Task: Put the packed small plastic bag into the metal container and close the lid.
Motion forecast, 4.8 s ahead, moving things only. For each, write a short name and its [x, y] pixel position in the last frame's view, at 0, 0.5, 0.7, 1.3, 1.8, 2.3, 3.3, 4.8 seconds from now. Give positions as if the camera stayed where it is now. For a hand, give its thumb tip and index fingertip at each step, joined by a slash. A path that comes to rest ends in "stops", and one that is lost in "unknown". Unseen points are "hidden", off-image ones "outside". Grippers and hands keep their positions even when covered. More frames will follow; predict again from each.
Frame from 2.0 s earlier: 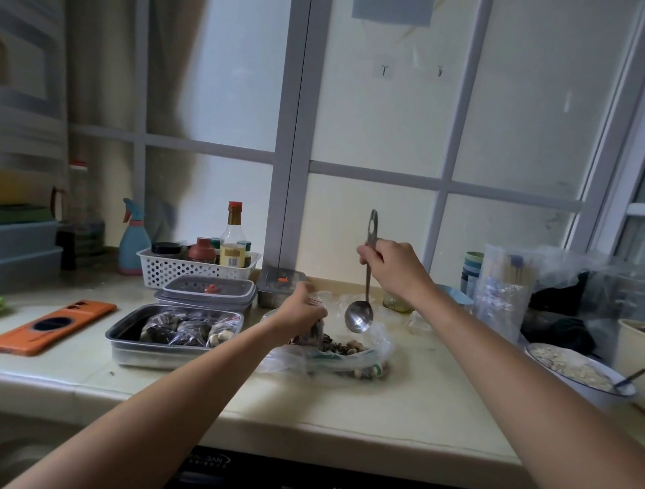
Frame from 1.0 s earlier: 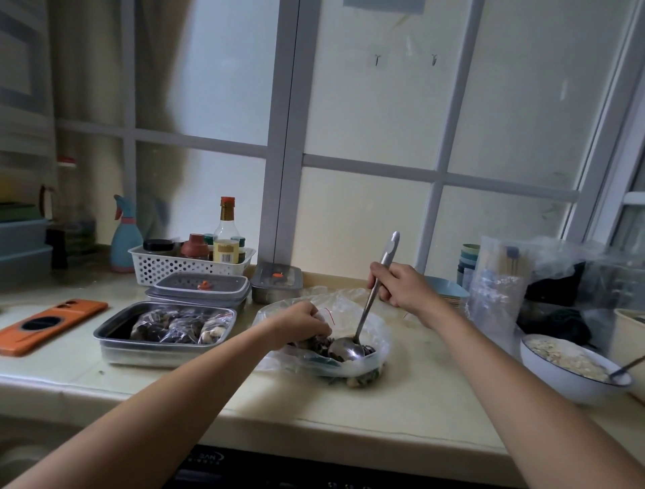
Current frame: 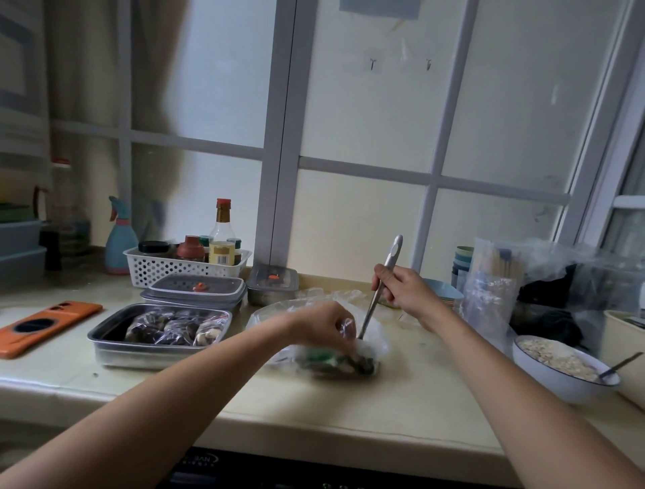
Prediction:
long metal spoon: [374, 302] [379, 306] [380, 297] [367, 269] [333, 258] [344, 253] [338, 328] [338, 328]
small clear zip bag: [343, 329] [314, 321] [312, 322] [319, 328] [318, 325] [314, 326] [311, 308] [321, 310]
left hand: [352, 346]/[348, 342] [323, 333]/[318, 323] [319, 334]/[313, 329] [345, 325]/[322, 329] [340, 312]/[329, 319] [337, 312]/[324, 319] [333, 304]/[314, 301] [331, 306]/[323, 296]
right hand: [376, 263]/[373, 288] [384, 275]/[377, 298] [391, 263]/[381, 285] [381, 230]/[373, 251] [321, 230]/[330, 240] [339, 218]/[345, 233] [343, 278]/[337, 280] [338, 294]/[335, 293]

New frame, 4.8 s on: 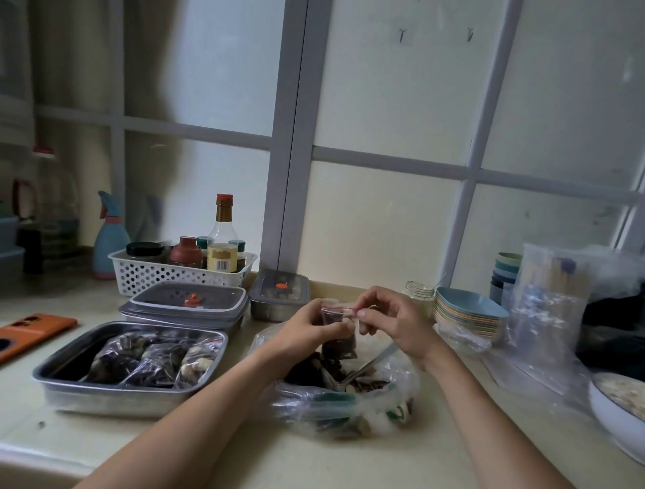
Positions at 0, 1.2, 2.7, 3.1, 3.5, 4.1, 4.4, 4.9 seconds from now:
small clear zip bag: [339, 334] [337, 333] [342, 343] [342, 344] [343, 345] [341, 345] [341, 347] [348, 343]
left hand: [351, 329]/[341, 315] [345, 315]/[345, 315] [346, 313]/[345, 320] [346, 313]/[345, 318] [344, 320]/[339, 326] stops
right hand: [359, 313]/[356, 312] [354, 309]/[354, 301] [353, 313]/[353, 320] [350, 316]/[351, 321] [351, 316]/[352, 324] [350, 318]/[351, 323] [348, 322]/[349, 327] [354, 317]/[356, 325]

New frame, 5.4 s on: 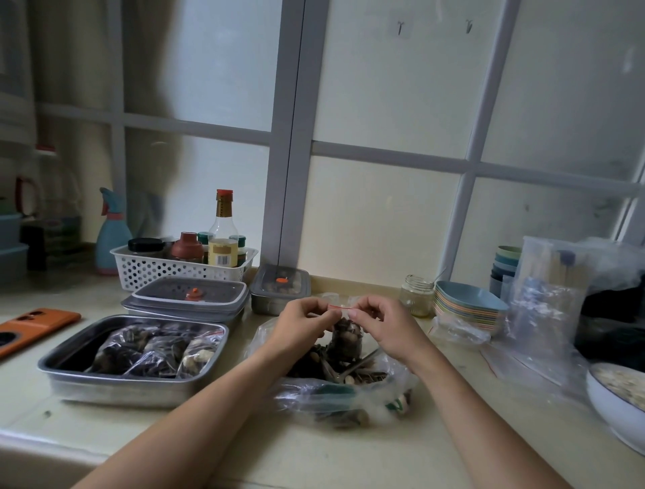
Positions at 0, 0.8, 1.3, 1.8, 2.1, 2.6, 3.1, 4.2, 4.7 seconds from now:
small clear zip bag: [346, 337] [344, 341] [342, 339] [338, 341] [335, 336] [334, 337] [216, 308] [198, 346] [201, 346]
left hand: [338, 312]/[339, 317] [343, 316]/[339, 322] [343, 315]/[337, 321] [343, 315]/[340, 319] [336, 314]/[332, 318] [348, 320]/[336, 311] [221, 311]/[223, 302] [216, 336]/[211, 342] [316, 319]/[322, 322]
right hand: [349, 310]/[351, 318] [346, 314]/[349, 321] [345, 312]/[348, 319] [346, 316]/[349, 323] [353, 314]/[357, 323] [347, 318]/[349, 321] [349, 316]/[346, 325] [377, 311]/[375, 321] [367, 326]/[353, 312]

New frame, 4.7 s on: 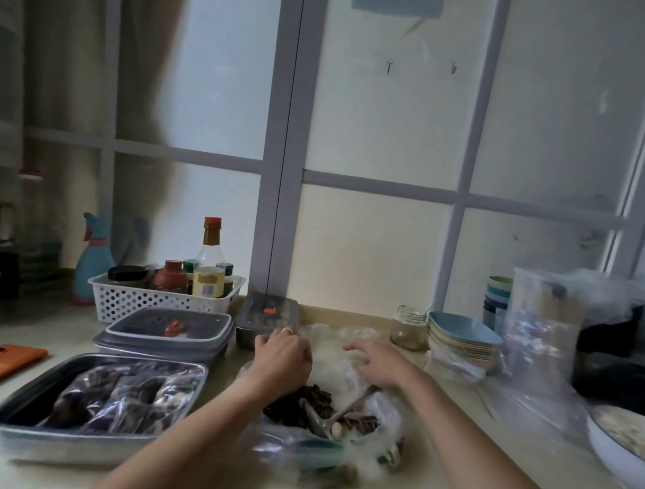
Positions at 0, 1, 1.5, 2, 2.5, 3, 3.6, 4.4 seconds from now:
small clear zip bag: hidden [350, 324] [335, 324] [324, 341] [327, 344] [323, 348] [319, 353] [308, 346]
left hand: [304, 356]/[310, 358] [313, 347]/[319, 339] [335, 342]/[337, 343] [332, 355]/[320, 323] [343, 355]/[327, 330] [333, 355]/[324, 338] [325, 358]/[318, 343] [328, 349]/[315, 349]
right hand: [358, 362]/[343, 346] [364, 321]/[366, 317] [350, 329]/[354, 315] [338, 328]/[338, 339] [335, 340]/[336, 335] [328, 329]/[323, 345] [315, 342]/[316, 358] [372, 325]/[371, 335]

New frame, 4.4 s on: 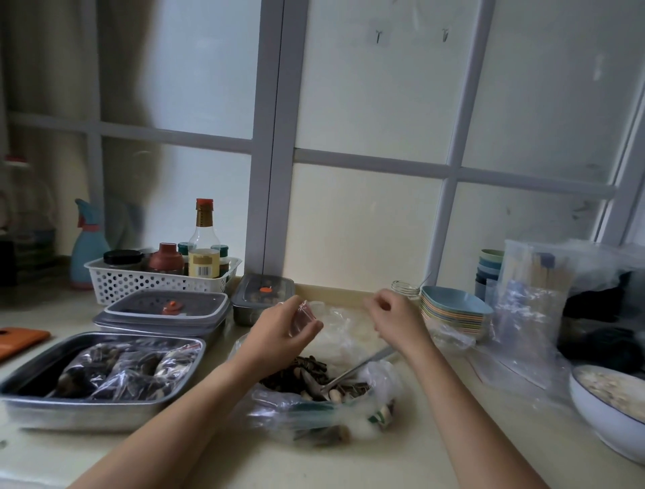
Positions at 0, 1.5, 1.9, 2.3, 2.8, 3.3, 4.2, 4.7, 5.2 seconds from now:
long metal spoon: [351, 371] [374, 342] [374, 333] [394, 313] [396, 299] [388, 316] [352, 268] [313, 269] [305, 273]
small clear zip bag: [302, 320] [328, 307] [307, 325] [318, 347] [314, 350] [317, 364] [319, 350] [321, 347] [315, 349]
left hand: [321, 321]/[309, 322] [323, 311]/[317, 311] [303, 331]/[303, 318] [329, 368]/[317, 344] [324, 367]/[312, 359] [332, 380]/[314, 365] [343, 360]/[318, 353] [348, 357]/[331, 351] [340, 353]/[321, 348]
right hand: [364, 298]/[364, 308] [393, 313]/[384, 332] [391, 296]/[386, 314] [419, 274]/[407, 291] [419, 260]/[408, 276] [414, 279]/[403, 294] [353, 224]/[353, 239] [301, 235]/[313, 239] [292, 242]/[306, 242]

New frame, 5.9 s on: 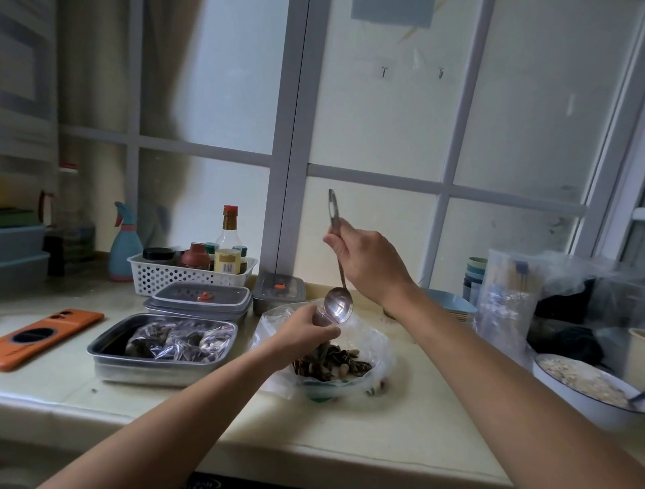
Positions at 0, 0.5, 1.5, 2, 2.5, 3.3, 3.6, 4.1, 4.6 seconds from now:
long metal spoon: [339, 259] [367, 295] [382, 317] [385, 312] [379, 274] [341, 267] [365, 271] [361, 306] [366, 313]
small clear zip bag: [321, 333] [345, 361] [316, 338] [311, 333] [321, 341] [320, 339] [309, 318] [293, 338] [293, 333]
left hand: [338, 331]/[331, 324] [352, 398]/[346, 369] [344, 351]/[326, 340] [317, 343]/[313, 326] [343, 340]/[327, 332] [343, 330]/[323, 332] [331, 313]/[319, 318] [273, 334]/[276, 341] [278, 330]/[285, 330]
right hand: [329, 234]/[335, 235] [368, 275]/[366, 287] [395, 294]/[389, 307] [409, 293]/[400, 301] [393, 245]/[385, 260] [333, 240]/[338, 245] [370, 239]/[371, 255] [367, 272]/[371, 293] [375, 280]/[373, 301]

